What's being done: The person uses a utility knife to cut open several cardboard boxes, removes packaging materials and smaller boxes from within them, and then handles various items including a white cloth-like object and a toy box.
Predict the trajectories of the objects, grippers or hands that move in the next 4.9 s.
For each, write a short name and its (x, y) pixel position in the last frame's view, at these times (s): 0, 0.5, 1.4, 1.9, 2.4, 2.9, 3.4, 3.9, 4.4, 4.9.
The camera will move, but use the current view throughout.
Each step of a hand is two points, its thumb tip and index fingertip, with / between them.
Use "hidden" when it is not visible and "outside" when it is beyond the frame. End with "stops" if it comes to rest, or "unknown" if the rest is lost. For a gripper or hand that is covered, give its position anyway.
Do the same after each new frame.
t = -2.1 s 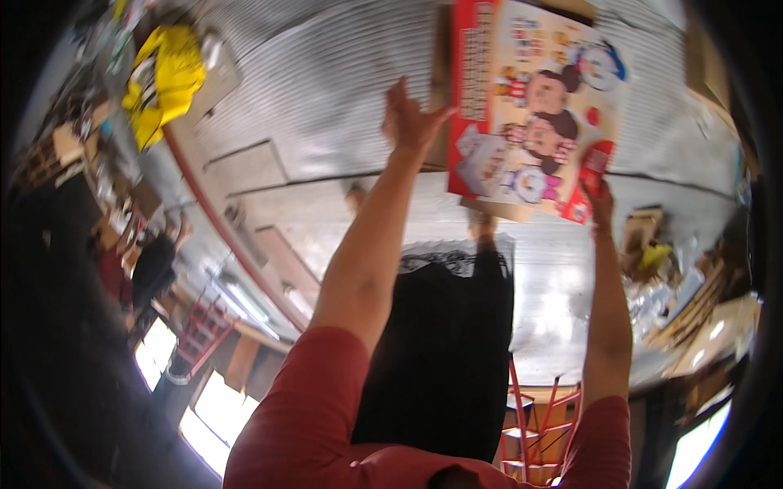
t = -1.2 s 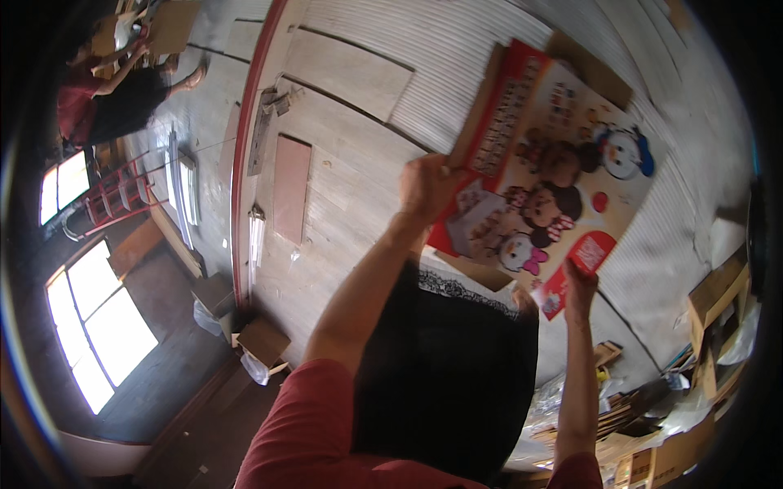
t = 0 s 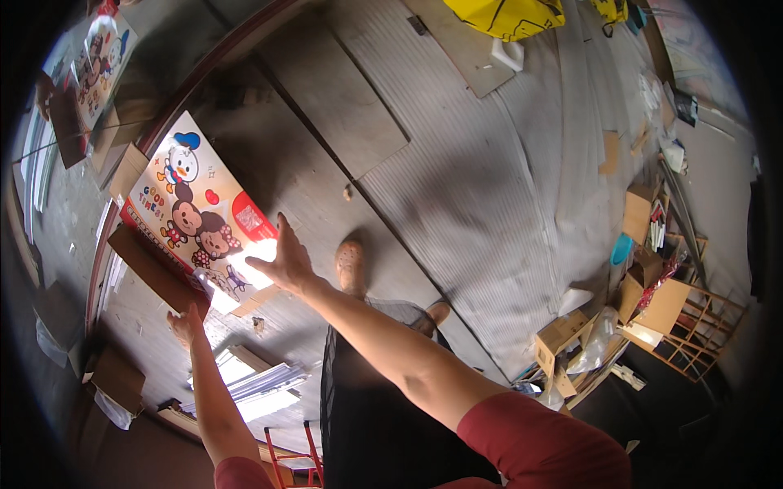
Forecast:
small pale scrap: (347, 192) (347, 192) (345, 176) (345, 169) (345, 181) (344, 175) (344, 177) hidden hidden hidden
left hand: (191, 303)/(169, 309) (309, 308)/(303, 300) (358, 166)/(341, 162) (356, 169)/(345, 167) (358, 182)/(346, 179) (356, 176)/(346, 172) stops
right hand: (251, 257)/(286, 214) (468, 259)/(475, 250) (386, 116)/(393, 110) (384, 91)/(389, 100) (387, 107)/(388, 118) stops

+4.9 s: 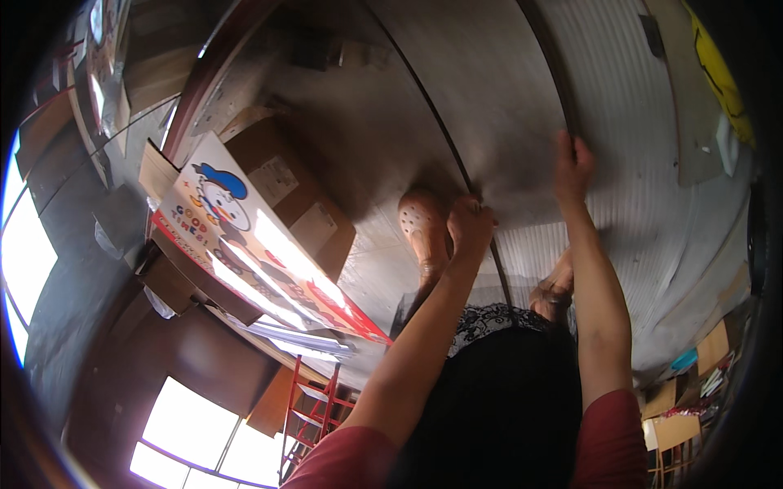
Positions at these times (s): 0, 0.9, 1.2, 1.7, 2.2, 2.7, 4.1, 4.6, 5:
long grey rectangular panel: (487, 104) (486, 96) (489, 101) (488, 104) (491, 106) (494, 103) (510, 145) (511, 149) (515, 155)
left hand: (485, 209)/(481, 205) (497, 215)/(483, 201) (497, 215)/(482, 197) (496, 217)/(479, 200) (497, 218)/(479, 201) (489, 210)/(474, 190) (509, 247)/(491, 218) (504, 239)/(485, 208) (504, 242)/(486, 212)
right hand: (563, 132)/(560, 145) (574, 134)/(574, 154) (576, 134)/(575, 156) (572, 131)/(574, 156) (574, 137)/(574, 159) (568, 135)/(568, 157) (571, 140)/(568, 146) (564, 125)/(564, 129) (571, 135)/(567, 139)

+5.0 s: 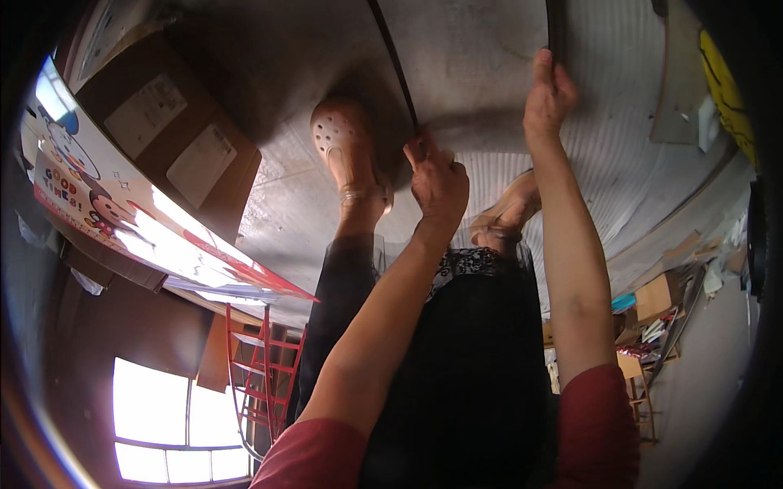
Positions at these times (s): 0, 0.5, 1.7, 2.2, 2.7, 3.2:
long grey rectangular panel: (471, 59) (464, 68) (436, 28) outside outside outside
left hand: (446, 163)/(424, 127) (448, 179)/(432, 141) outside outside outside (393, 127)/(386, 121)
right hand: (543, 50)/(535, 55) (540, 45)/(532, 61) (527, 35)/(522, 60) (527, 60)/(546, 44) (516, 73)/(529, 46) (537, 254)/(531, 255)

